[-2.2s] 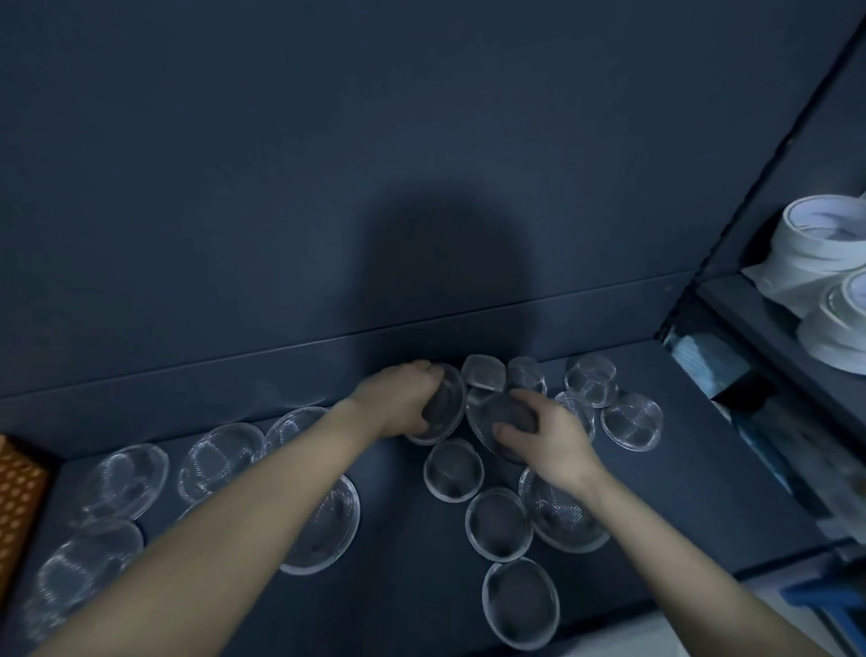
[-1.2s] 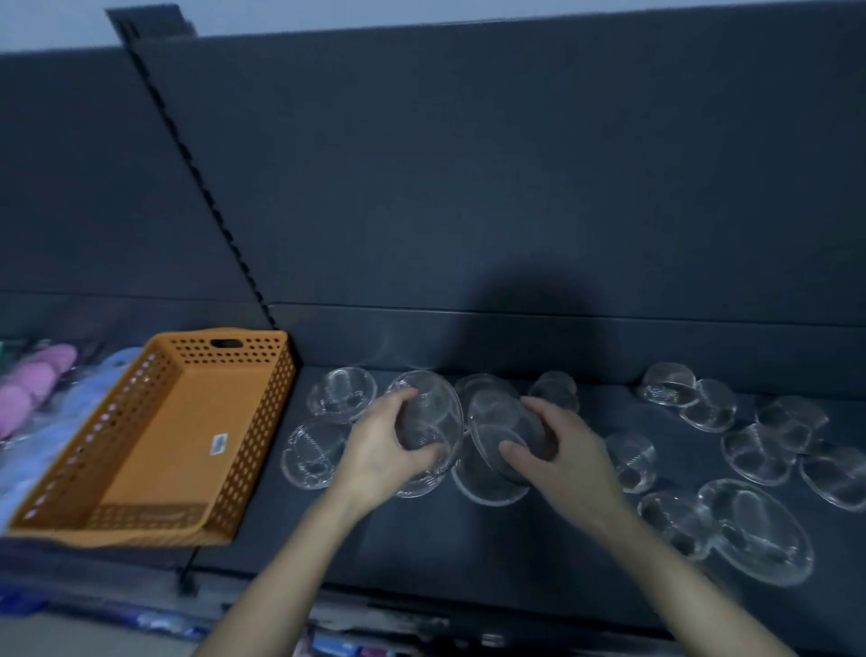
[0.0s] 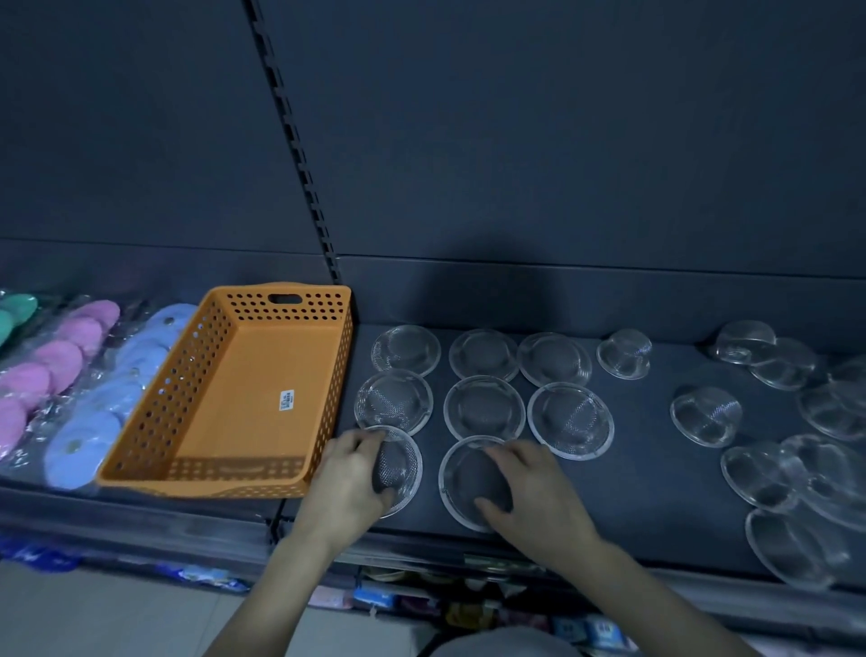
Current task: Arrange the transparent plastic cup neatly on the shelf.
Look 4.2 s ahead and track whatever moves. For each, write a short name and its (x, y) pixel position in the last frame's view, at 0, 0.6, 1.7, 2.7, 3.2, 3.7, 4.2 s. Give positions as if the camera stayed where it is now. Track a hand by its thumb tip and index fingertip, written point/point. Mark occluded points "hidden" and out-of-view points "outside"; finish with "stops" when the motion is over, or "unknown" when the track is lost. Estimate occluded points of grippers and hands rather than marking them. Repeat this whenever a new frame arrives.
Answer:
wide clear plastic dish: (828, 480) (828, 480) (828, 480) (836, 436) (675, 476) (588, 492) (587, 490)
left hand: (397, 483)/(381, 420) (434, 472)/(427, 422) (695, 440)/(691, 393) (715, 430)/(692, 377) (541, 473)/(528, 443) (503, 473)/(497, 446) (547, 467)/(540, 439)
right hand: (475, 500)/(480, 439) (495, 488)/(505, 431) (800, 446)/(797, 417) (844, 450)/(851, 392) (674, 498)/(664, 431) (578, 510)/(573, 447) (635, 482)/(638, 440)

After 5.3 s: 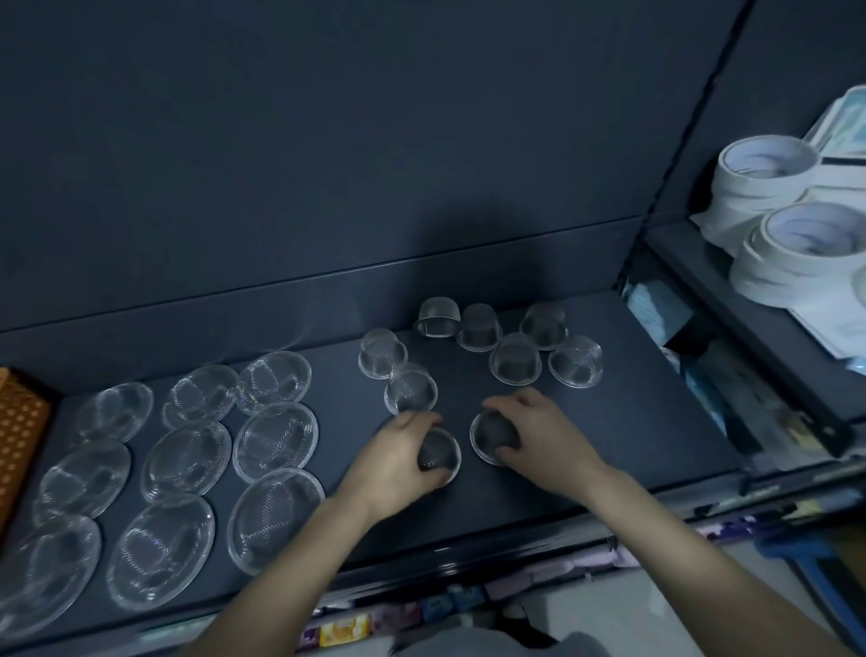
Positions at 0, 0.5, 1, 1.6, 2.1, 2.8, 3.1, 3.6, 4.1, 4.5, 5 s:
small clear plastic cup: (410, 390) (410, 390) (415, 389) (416, 393) (417, 394) (413, 393) (413, 393) (400, 396) (400, 403) (399, 402) (393, 400)
small clear plastic cup: (438, 318) (438, 318) (438, 318) (438, 318) (438, 318) (434, 348) (433, 338) stops
small clear plastic cup: (516, 360) (516, 360) (511, 362) (559, 428) (561, 438) stops
small clear plastic cup: (544, 325) (544, 325) (544, 325) (544, 325) (544, 325) (544, 325) (544, 325) (539, 322) (544, 353) (476, 378) (451, 385)
left hand: (451, 470)/(442, 415) (465, 474)/(443, 409) (421, 401)/(411, 359) (415, 400)/(411, 363) (418, 392)/(408, 358) (414, 380)/(397, 351) (420, 381)/(399, 351) (411, 400)/(388, 360) (409, 407)/(389, 364) stops
right hand: (501, 449)/(483, 399) (494, 459)/(488, 406) (506, 374)/(496, 334) (559, 441)/(545, 387) (537, 401)/(543, 366) (442, 360)/(444, 322) (453, 348)/(459, 326) (516, 320)/(519, 296) (536, 360)/(543, 320) (472, 390)/(472, 342) (458, 378)/(465, 341)

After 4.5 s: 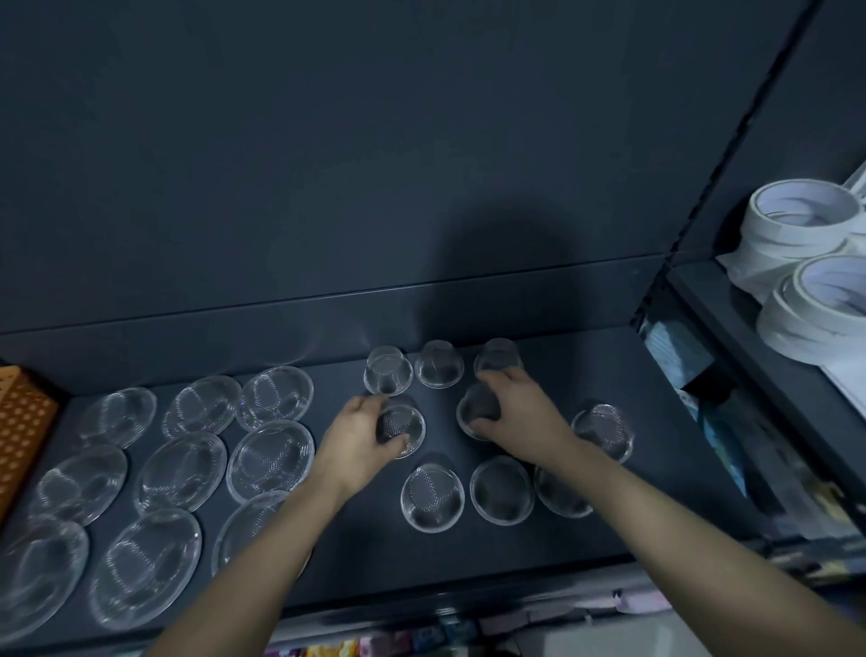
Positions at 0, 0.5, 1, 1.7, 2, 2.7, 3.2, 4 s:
small clear plastic cup: (502, 490) (502, 490) (502, 490) (502, 490) (497, 493) (457, 489) stops
small clear plastic cup: (432, 497) (432, 497) (432, 497) (432, 497) (433, 497) (397, 496) stops
small clear plastic cup: (564, 488) (564, 488) (564, 488) (564, 488) (564, 488) (564, 488) (549, 484) (528, 486)
small clear plastic cup: (480, 412) (454, 417) stops
small clear plastic cup: (602, 433) (602, 433) (598, 434) (515, 417) stops
left hand: (407, 436)/(390, 395) (403, 436)/(386, 391) (428, 448)/(419, 414) (425, 469)/(414, 435) (445, 516)/(437, 451) (402, 511)/(399, 451) (404, 512)/(393, 448) (404, 514)/(390, 449)
right hand: (475, 425)/(478, 374) (461, 412)/(471, 372) (586, 418)/(594, 418) (506, 423)/(519, 384) (490, 503)/(487, 455) (448, 502)/(452, 441) (545, 491)/(545, 444) (509, 501)/(518, 455)

